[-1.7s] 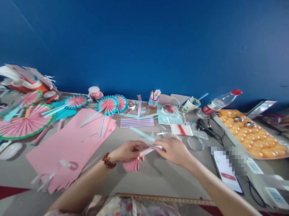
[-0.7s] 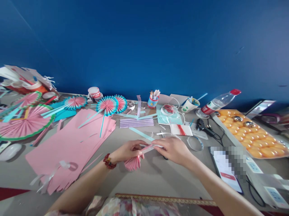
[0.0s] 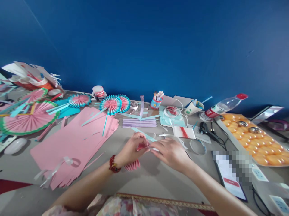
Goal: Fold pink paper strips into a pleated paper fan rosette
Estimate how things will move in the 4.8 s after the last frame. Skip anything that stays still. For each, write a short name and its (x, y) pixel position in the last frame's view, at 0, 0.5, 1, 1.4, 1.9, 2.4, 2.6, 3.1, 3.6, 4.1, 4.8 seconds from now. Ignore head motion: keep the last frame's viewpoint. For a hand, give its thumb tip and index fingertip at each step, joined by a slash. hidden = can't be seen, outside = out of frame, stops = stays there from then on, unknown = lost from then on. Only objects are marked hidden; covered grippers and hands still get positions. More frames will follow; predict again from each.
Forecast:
pleated pink paper fan: (137, 159) (136, 159) (134, 162) (136, 149) (137, 149) (138, 152) (137, 152) (137, 150) (142, 148) (141, 154) (145, 144)
thin white tape roll: (168, 140) (166, 141) (160, 142) (173, 137) (175, 140) (177, 144) (177, 144) (180, 130) stops
left hand: (149, 149)/(149, 148) (148, 147)/(148, 149) (149, 145)/(145, 151) (143, 137)/(142, 140) (142, 137)/(139, 139) (141, 138)/(139, 139) (141, 137)/(138, 139) (139, 136)/(137, 138) (143, 142)/(140, 132) (142, 138)/(139, 142) (146, 145)/(145, 149)
right hand: (153, 150)/(151, 147) (154, 148)/(151, 150) (155, 150)/(150, 151) (181, 142)/(178, 138) (171, 143)/(168, 142) (172, 144)/(174, 139) (173, 147)/(172, 141) (162, 141)/(162, 138) (142, 143)/(143, 147) (141, 149)/(142, 152) (146, 141)/(145, 143)

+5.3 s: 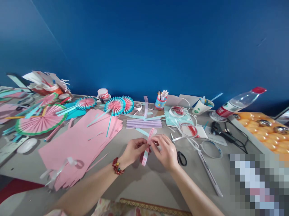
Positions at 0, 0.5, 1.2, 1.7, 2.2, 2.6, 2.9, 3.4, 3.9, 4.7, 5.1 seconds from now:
right hand: (153, 141)/(151, 143) (151, 142)/(148, 143) (151, 143)/(147, 142) (151, 143)/(148, 142) (150, 143)/(149, 143) (151, 142)/(149, 143) (151, 143)/(148, 143) (152, 142)/(149, 143) (152, 143)/(150, 146) (157, 143)/(158, 146) (179, 127)/(180, 132)

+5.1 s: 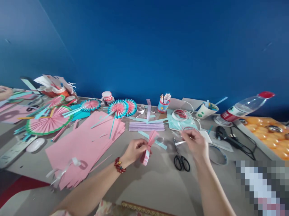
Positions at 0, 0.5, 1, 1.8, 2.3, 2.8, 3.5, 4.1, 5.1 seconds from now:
pleated pink paper fan: (149, 147) (151, 146) (152, 146) (152, 147) (148, 141) (150, 143) (154, 148) stops
left hand: (149, 146)/(149, 150) (151, 144)/(152, 148) (152, 145)/(151, 148) (151, 145)/(152, 149) (147, 140)/(148, 138) (148, 142)/(149, 141) (150, 144)/(153, 145) (151, 145)/(154, 149) (150, 144)/(151, 143)
right hand: (182, 131)/(184, 136) (155, 145)/(154, 144) (153, 145)/(153, 145) (153, 145)/(153, 144) (154, 153)/(150, 141) unknown

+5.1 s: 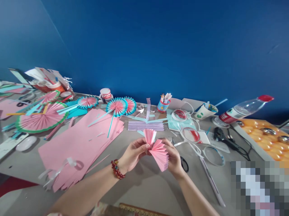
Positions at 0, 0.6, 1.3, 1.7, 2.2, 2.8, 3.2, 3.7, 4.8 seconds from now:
pleated pink paper fan: (154, 148) (157, 146) (158, 145) (158, 145) (158, 145) (158, 145) (159, 146) (159, 148) (160, 149)
left hand: (150, 146)/(151, 144) (151, 147)/(152, 147) (152, 148)/(153, 148) (152, 147)/(153, 148) (152, 148)/(153, 148) (152, 150)/(153, 149) (152, 150)/(154, 149) (155, 153)/(158, 151) (151, 153)/(156, 153)
right hand: (157, 152)/(155, 152) (159, 154)/(155, 152) (158, 153)/(155, 150) (157, 153)/(154, 148) (157, 152)/(155, 149) (156, 152)/(156, 149) (156, 152)/(155, 148) (155, 154)/(156, 151) (160, 157)/(158, 145)

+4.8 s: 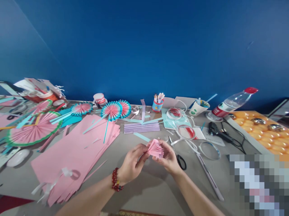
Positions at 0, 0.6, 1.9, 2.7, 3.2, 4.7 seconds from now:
pleated pink paper fan: (155, 149) (154, 149) (146, 145) (149, 149) (150, 151) (152, 154)
left hand: (147, 155)/(151, 154) (147, 154)/(151, 153) (143, 149)/(147, 152) (145, 151)/(148, 156) (148, 157)/(149, 161) (152, 158)/(152, 169)
right hand: (155, 158)/(153, 146) (156, 164)/(153, 140) (152, 155)/(156, 150) (151, 159)/(154, 146) (154, 164)/(154, 141) (151, 156)/(149, 148)

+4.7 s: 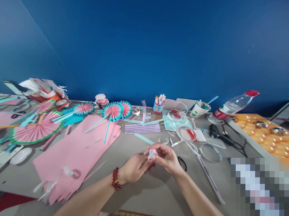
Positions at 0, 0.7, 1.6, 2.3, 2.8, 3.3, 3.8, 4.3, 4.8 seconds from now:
pleated pink paper fan: (152, 155) (152, 154) (152, 148) (153, 147) (150, 143) (148, 139) (143, 135) (142, 136) (144, 139)
left hand: (153, 159)/(152, 170) (152, 157)/(153, 159) (151, 153)/(153, 159) (149, 152)/(152, 155) (149, 151)/(148, 149) (143, 144)/(144, 143) (138, 139)/(138, 138) (139, 140)/(138, 138) (141, 142)/(140, 140)
right hand: (152, 157)/(149, 149) (151, 156)/(148, 148) (156, 147)/(153, 143) (156, 146)/(154, 142) (154, 147)/(155, 132) (154, 144)/(154, 135) (153, 144)/(152, 138) (149, 150)/(147, 145) (152, 145)/(152, 141)

